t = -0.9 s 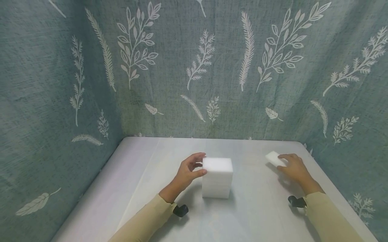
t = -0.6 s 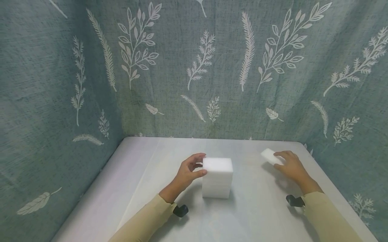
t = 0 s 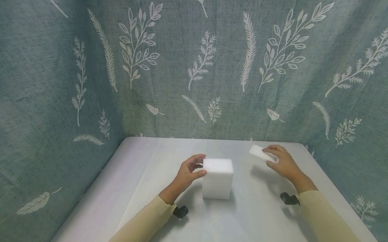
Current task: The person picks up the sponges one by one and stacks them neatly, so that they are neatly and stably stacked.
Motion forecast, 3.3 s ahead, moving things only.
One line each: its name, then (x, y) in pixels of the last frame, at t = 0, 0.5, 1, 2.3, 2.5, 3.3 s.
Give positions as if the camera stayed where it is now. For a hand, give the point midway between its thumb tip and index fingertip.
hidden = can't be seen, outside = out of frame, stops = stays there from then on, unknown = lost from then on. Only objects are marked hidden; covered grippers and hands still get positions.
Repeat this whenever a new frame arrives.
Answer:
white rectangular sponge: (263, 155) (257, 153) (250, 153) (230, 158) (226, 160) (219, 163)
right hand: (259, 155) (253, 153) (246, 154) (227, 159) (223, 161) (216, 163)

